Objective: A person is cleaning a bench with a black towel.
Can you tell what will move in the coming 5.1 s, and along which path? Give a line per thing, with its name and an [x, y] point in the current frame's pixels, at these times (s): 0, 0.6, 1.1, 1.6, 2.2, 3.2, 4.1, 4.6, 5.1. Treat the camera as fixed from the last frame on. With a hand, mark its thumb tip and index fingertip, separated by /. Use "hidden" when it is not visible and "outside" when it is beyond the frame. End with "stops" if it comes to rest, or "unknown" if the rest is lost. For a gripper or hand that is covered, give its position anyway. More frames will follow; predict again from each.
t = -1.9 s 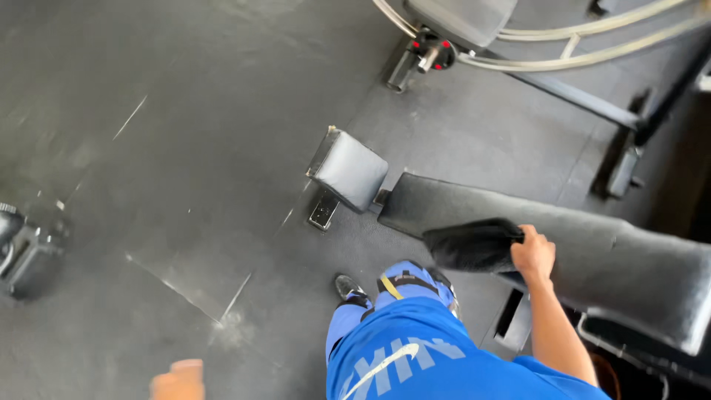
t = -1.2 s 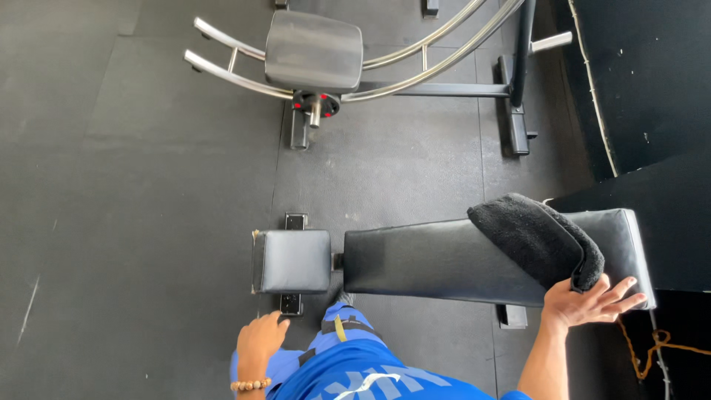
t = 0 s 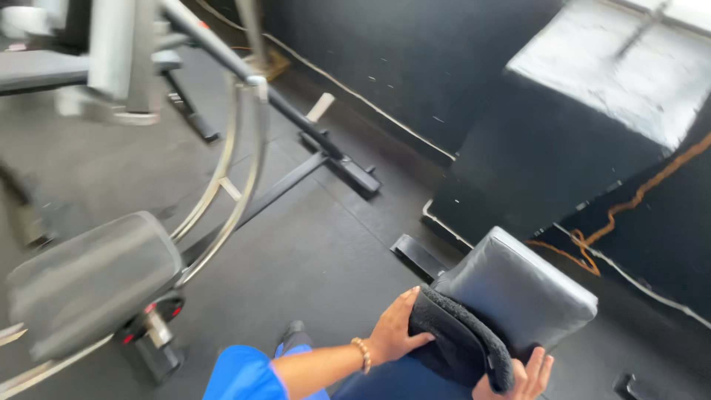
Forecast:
black folded towel: [458, 342] [427, 347] [390, 394] outside [394, 392] [473, 314] outside [477, 320] outside
left hand: [438, 344]/[420, 294] [404, 340]/[394, 299] [374, 391]/[367, 358] [363, 399]/[356, 371] [381, 373]/[366, 344] [449, 310]/[451, 281] outside [457, 319]/[458, 283] outside/[367, 371]
right hand: [499, 358]/[512, 364] [478, 395]/[486, 374] outside outside outside [482, 331]/[509, 318] outside [495, 330]/[524, 316] outside

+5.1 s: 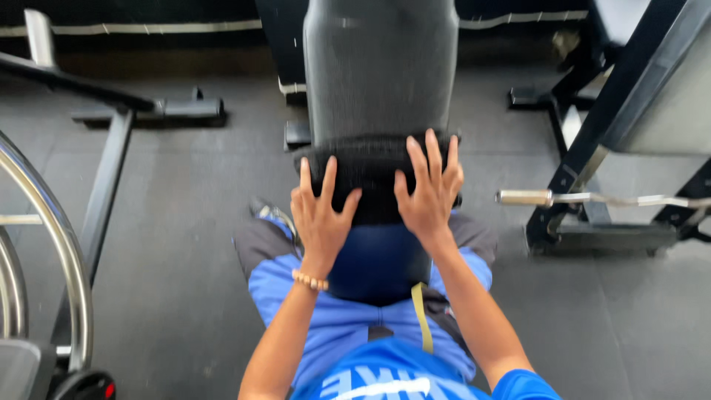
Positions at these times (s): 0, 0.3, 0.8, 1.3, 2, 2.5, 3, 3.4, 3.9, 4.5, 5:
black folded towel: [375, 180] [371, 263] [380, 125] outside [376, 257] [382, 150] outside [380, 54] [378, 236] [381, 116] outside
left hand: [362, 196]/[334, 165] [364, 310]/[342, 271] [369, 177]/[349, 118] [361, 25]/outside [353, 295]/[348, 267] [368, 189]/[347, 141] [371, 18]/outside [356, 117]/[343, 50] [361, 286]/[350, 250] [355, 111]/[323, 77] outside
right hand: [401, 178]/[409, 146] [379, 301]/[396, 264] [389, 153]/[403, 113] outside [392, 278]/[403, 250] [400, 171]/[408, 138] outside [413, 81]/[423, 42] [407, 263]/[414, 239] [416, 131]/[421, 100] outside

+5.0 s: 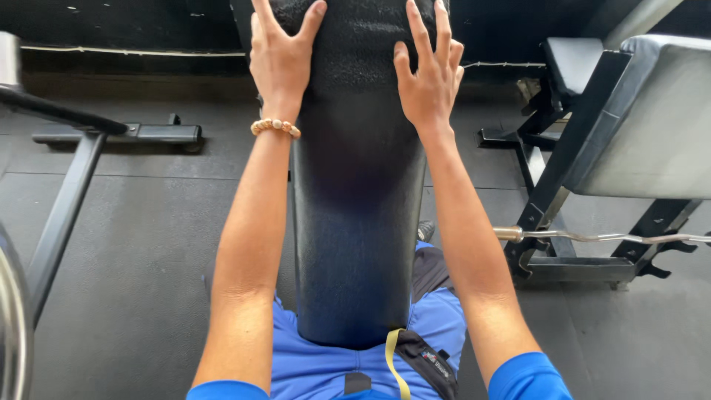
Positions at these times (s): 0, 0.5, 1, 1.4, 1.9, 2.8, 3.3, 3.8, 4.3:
black folded towel: [358, 40] [360, 187] [358, 288] [357, 203] [363, 25] [358, 277] [360, 292] [361, 290] [354, 279]
left hand: outside [323, 174]/[278, 163] [322, 277]/[296, 276] [310, 169]/[289, 190] outside [314, 256]/[296, 266] [361, 311]/[349, 283] [353, 283]/[343, 254] [345, 301]/[347, 285]
right hand: [401, 52]/[410, 9] [401, 215]/[412, 188] [416, 268]/[424, 263] [437, 173]/[434, 189] outside/[445, 16] [437, 252]/[431, 256] [362, 310]/[371, 285] [376, 277]/[380, 250] [366, 298]/[360, 284]

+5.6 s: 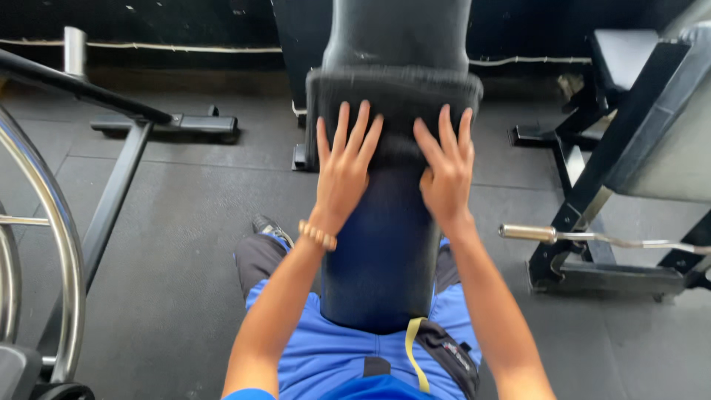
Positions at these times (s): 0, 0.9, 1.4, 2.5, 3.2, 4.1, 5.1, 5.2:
black folded towel: [393, 116] [406, 7] [401, 40] [392, 65] [392, 137] [399, 99] [386, 215] [385, 252]
left hand: [358, 153]/[384, 126] [347, 63]/[389, 4] [334, 97]/[378, 45] [321, 116]/[374, 67] [321, 178]/[363, 142] [318, 150]/[369, 99] [322, 256]/[356, 218] [321, 288]/[356, 252]
right hand: [441, 170]/[413, 133] [463, 87]/[430, 22] [463, 103]/[458, 41] [463, 135]/[447, 74] [458, 196]/[442, 143] [464, 150]/[450, 103] [447, 246]/[429, 221] [438, 272]/[426, 253]

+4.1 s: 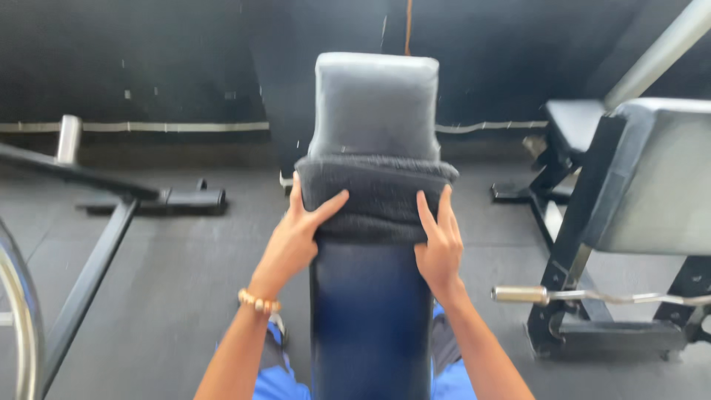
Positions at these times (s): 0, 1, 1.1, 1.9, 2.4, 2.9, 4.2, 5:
black folded towel: [374, 198] [372, 305] [374, 344] [373, 151] [373, 174] [372, 359] [374, 176] [373, 355]
left hand: [302, 247]/[347, 201] [309, 355]/[342, 312] [309, 392]/[344, 348] [300, 199]/[342, 150] [294, 232]/[334, 179] outside/[345, 358] [311, 233]/[345, 177] [315, 395]/[348, 357]
right hand: [439, 238]/[420, 200] [435, 334]/[415, 309] [430, 363]/[415, 343] [440, 197]/[414, 154] [441, 224]/[418, 180] [427, 374]/[418, 359] [448, 218]/[423, 180] [437, 372]/[424, 354]

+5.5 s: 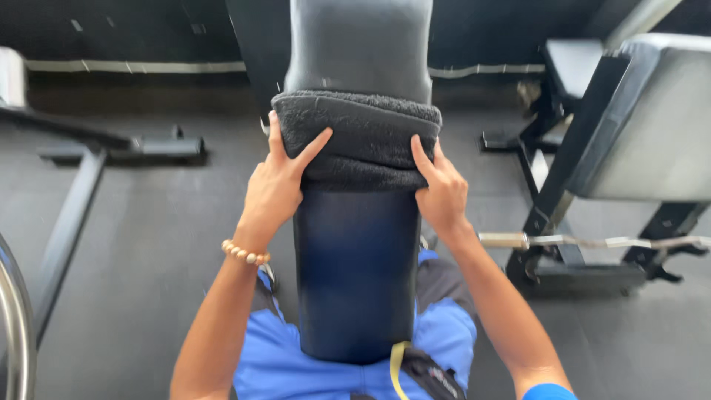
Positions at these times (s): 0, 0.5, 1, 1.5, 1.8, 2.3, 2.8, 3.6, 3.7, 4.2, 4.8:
black folded towel: [358, 140] [358, 82] [357, 296] [355, 279] [353, 148] [354, 88] [352, 294] [354, 137] [359, 111] [357, 123] [356, 311]
left hand: [284, 191]/[333, 139] [282, 156]/[320, 86] [293, 346]/[325, 300] [293, 313]/[324, 276] [279, 206]/[317, 141] [276, 158]/[315, 89] [293, 341]/[323, 297] [278, 191]/[315, 136] [272, 151]/[311, 95] [275, 176]/[308, 115] [302, 359]/[322, 316]
right hand: [437, 180]/[413, 146] [437, 132]/[411, 81] [424, 323]/[406, 295] [416, 290]/[403, 275] [434, 177]/[406, 148] [434, 137]/[412, 85] [422, 327]/[409, 290] [433, 190]/[415, 139] [434, 150]/[417, 114] [435, 168]/[420, 117] [420, 325]/[410, 305]

